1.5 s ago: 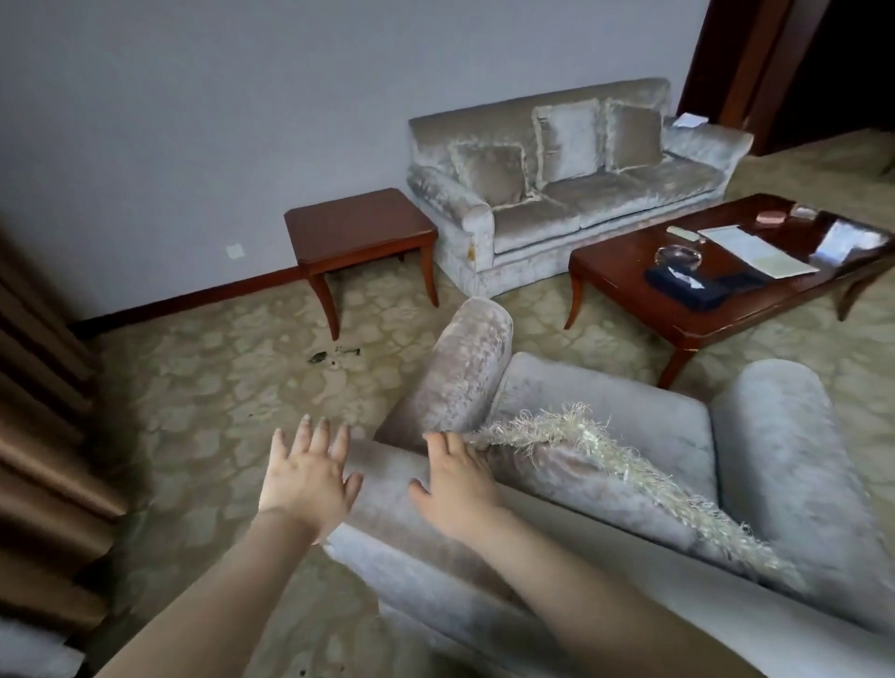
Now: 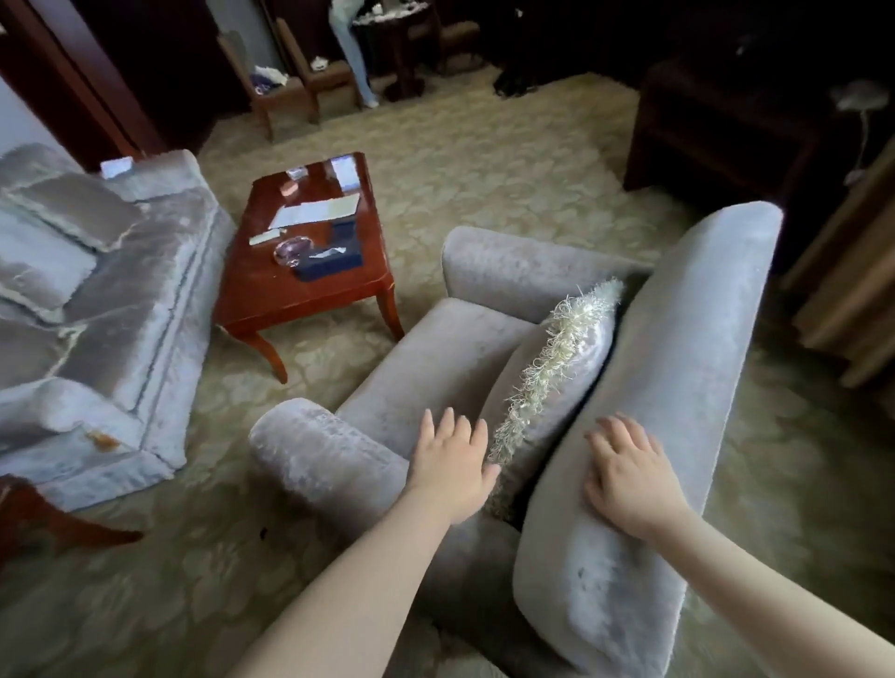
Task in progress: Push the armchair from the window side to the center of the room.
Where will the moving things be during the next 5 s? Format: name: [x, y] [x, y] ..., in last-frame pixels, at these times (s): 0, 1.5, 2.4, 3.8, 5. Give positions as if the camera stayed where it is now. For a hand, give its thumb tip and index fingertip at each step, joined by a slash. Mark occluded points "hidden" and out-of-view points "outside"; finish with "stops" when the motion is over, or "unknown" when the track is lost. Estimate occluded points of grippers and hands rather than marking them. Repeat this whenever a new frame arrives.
grey velvet armchair: [489, 384] [593, 390] [519, 419] [461, 440] [452, 465]
left hand: [497, 456]/[481, 410] [698, 585]/[696, 574] [562, 641]/[577, 621] [465, 673]/[492, 648] outside/[503, 663]
right hand: [596, 488]/[599, 452] [685, 610]/[676, 636] [542, 658]/outside outside outside

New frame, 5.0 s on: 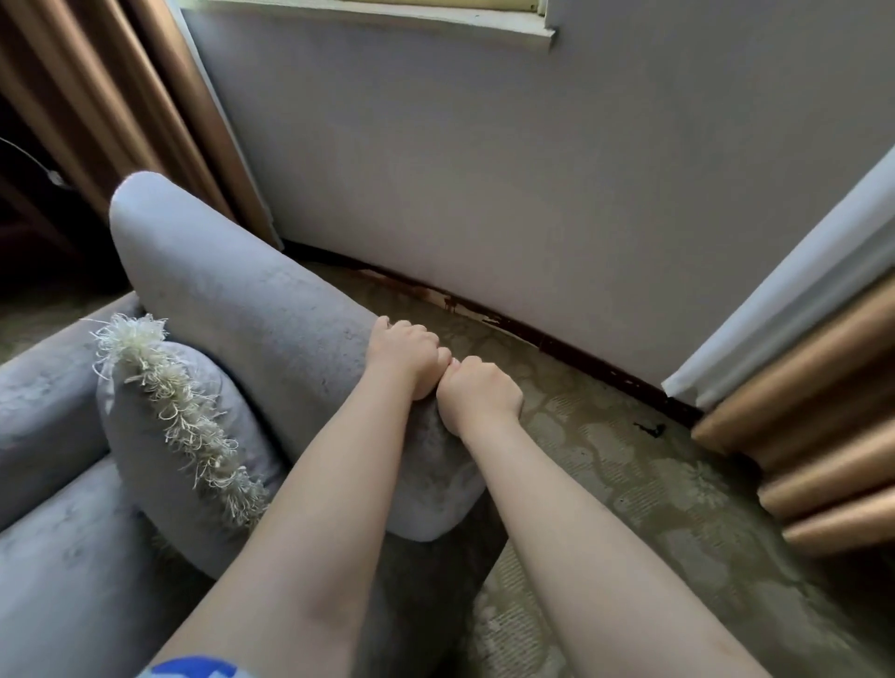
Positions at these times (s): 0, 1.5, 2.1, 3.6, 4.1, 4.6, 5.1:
grey velvet armchair: [266, 377] [247, 441] [220, 484] [193, 561] [217, 527] [208, 595] [186, 592]
left hand: [446, 346]/[429, 346] [468, 423]/[455, 419] [482, 500]/[463, 493] [486, 614]/[463, 598] [494, 587]/[470, 592] [491, 605]/[470, 583] [498, 673]/[468, 659]
right hand: [458, 356]/[469, 372] [488, 443]/[503, 459] [500, 528]/[519, 545] [508, 658]/[525, 664] [520, 630]/[534, 646] [516, 655]/[535, 647] outside

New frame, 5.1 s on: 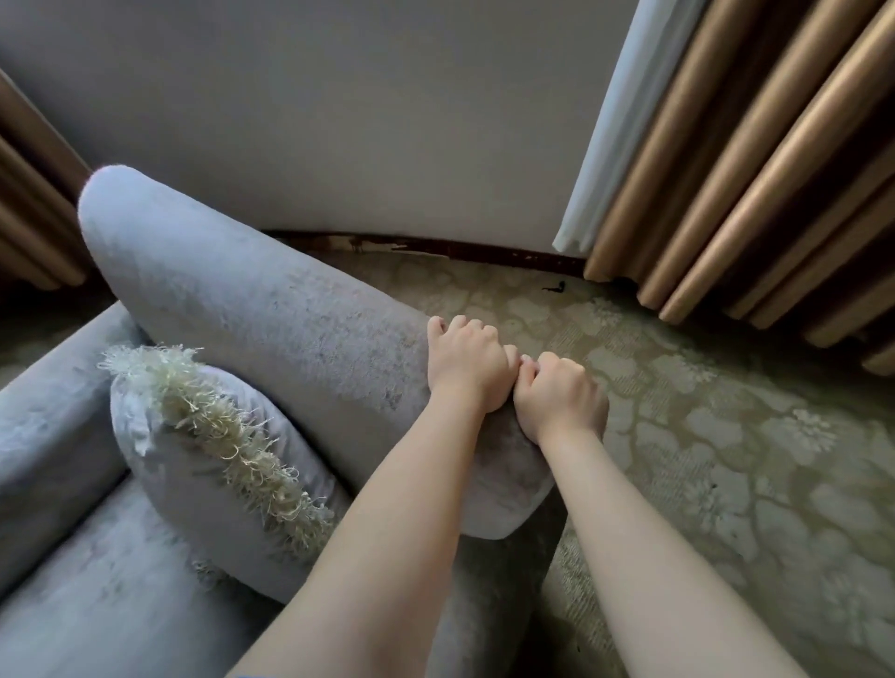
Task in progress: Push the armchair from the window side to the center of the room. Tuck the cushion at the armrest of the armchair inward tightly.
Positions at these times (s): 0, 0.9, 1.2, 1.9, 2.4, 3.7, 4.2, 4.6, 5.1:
grey velvet armchair: [280, 384] [295, 407] [269, 582] [259, 538] [258, 447] [283, 526] [243, 484] [278, 387] [317, 371]
left hand: [504, 338]/[484, 354] [503, 331]/[490, 342] [461, 323]/[386, 310] [442, 326]/[375, 329] [429, 324]/[361, 356] [425, 335]/[365, 372] [446, 330]/[397, 353] [467, 325]/[442, 317] [502, 322]/[480, 346]
right hand: [529, 354]/[541, 375] [523, 349]/[534, 362] [524, 341]/[527, 345] [336, 322]/[322, 312] [330, 333]/[318, 346] [339, 324]/[325, 321] [345, 288]/[333, 278] [504, 348]/[504, 370] [504, 349]/[505, 358]

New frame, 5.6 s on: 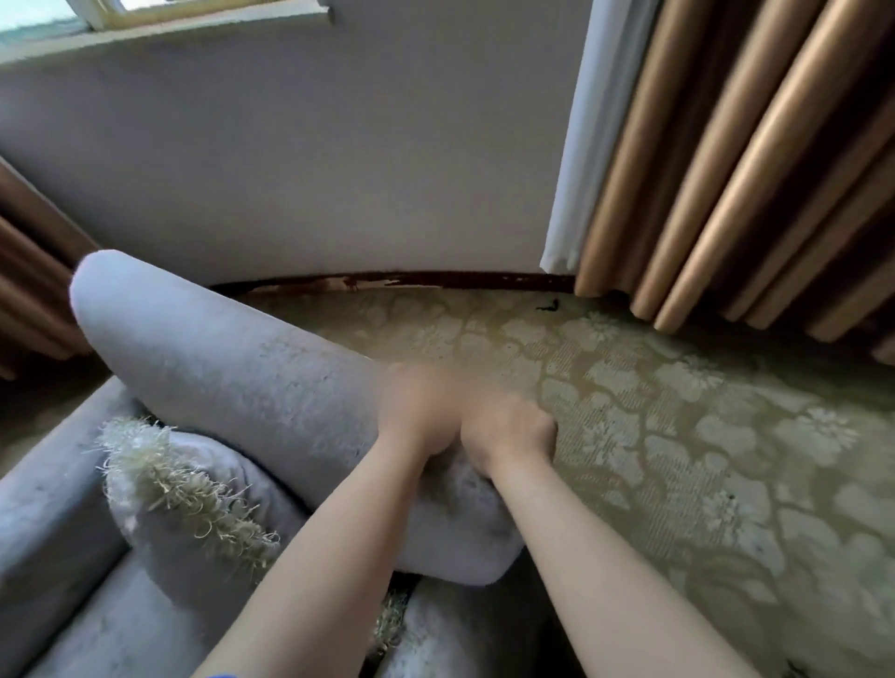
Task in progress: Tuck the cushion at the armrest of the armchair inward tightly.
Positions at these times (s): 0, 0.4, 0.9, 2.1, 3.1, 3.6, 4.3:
grey velvet armchair: [252, 440] [240, 488] [244, 459] [351, 519] outside outside outside
left hand: [459, 386]/[448, 406] [466, 413]/[450, 418] [476, 406]/[463, 425] [591, 470]/[564, 476] outside outside outside
right hand: [475, 393]/[491, 407] [485, 426]/[501, 440] [498, 421]/[516, 437] [616, 491]/[630, 504] outside outside outside

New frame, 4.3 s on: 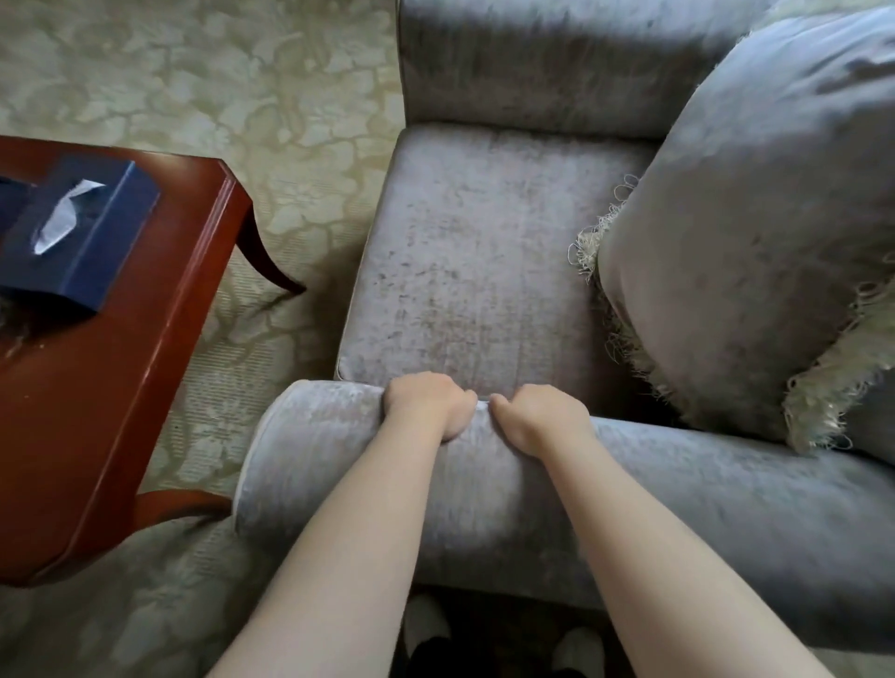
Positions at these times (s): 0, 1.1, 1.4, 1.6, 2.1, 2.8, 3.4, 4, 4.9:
grey velvet armchair: [573, 335] [584, 345] [609, 344] [616, 339] [621, 354] [630, 364] [604, 342] [543, 345] [547, 368]
left hand: [466, 385]/[437, 393] [481, 407]/[452, 411] [692, 435]/[645, 440] [719, 431]/[690, 441] [720, 428]/[683, 435] [715, 447]/[681, 440] [679, 434]/[634, 421] [329, 402]/[311, 410] [330, 431]/[298, 445]
right hand: [497, 390]/[514, 407] [527, 406]/[534, 416] [752, 437]/[739, 448] [739, 427]/[737, 436] [737, 422]/[736, 420] [737, 452]/[735, 442] [736, 462]/[732, 448] [371, 398]/[380, 410] [371, 436]/[401, 456]

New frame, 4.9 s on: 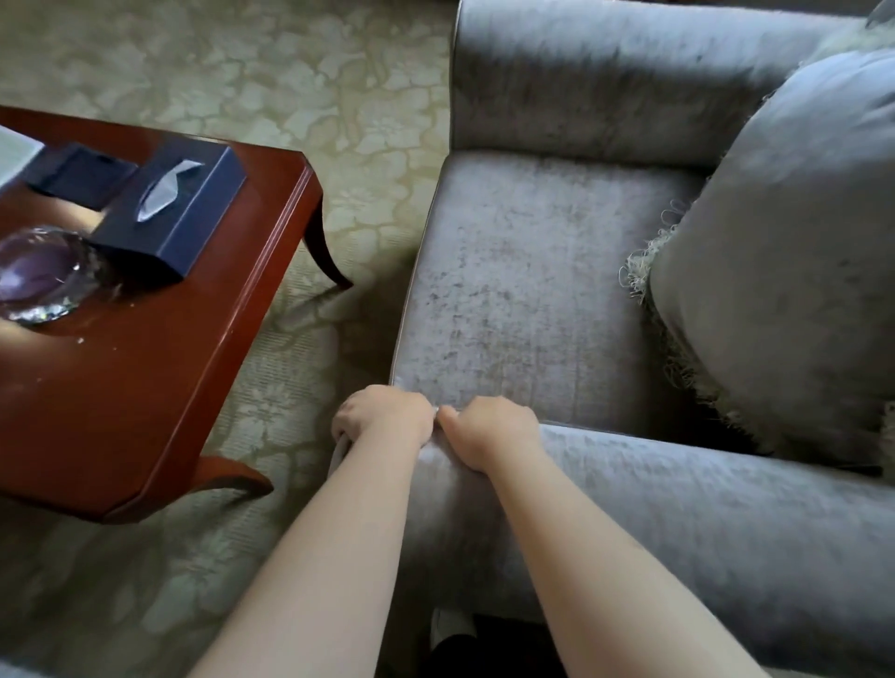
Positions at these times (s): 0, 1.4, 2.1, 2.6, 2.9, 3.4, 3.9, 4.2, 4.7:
grey velvet armchair: [615, 350] [711, 383] [728, 406] [699, 391] [657, 391] [617, 381] [622, 397] [626, 405] [638, 391]
left hand: [403, 395]/[369, 408] [867, 469]/[818, 473] [871, 512]/[822, 510] [884, 507]/[856, 497] [645, 441]/[603, 412] [409, 401]/[360, 411] [403, 409]/[352, 409] [391, 424]/[347, 416] [398, 423]/[346, 424]
right hand: [445, 399]/[467, 426] [866, 460]/[850, 459] [891, 509]/[882, 509] outside [800, 471]/[807, 466] [447, 417]/[459, 433] [443, 416]/[466, 425] [445, 431]/[468, 442] [447, 438]/[475, 440]

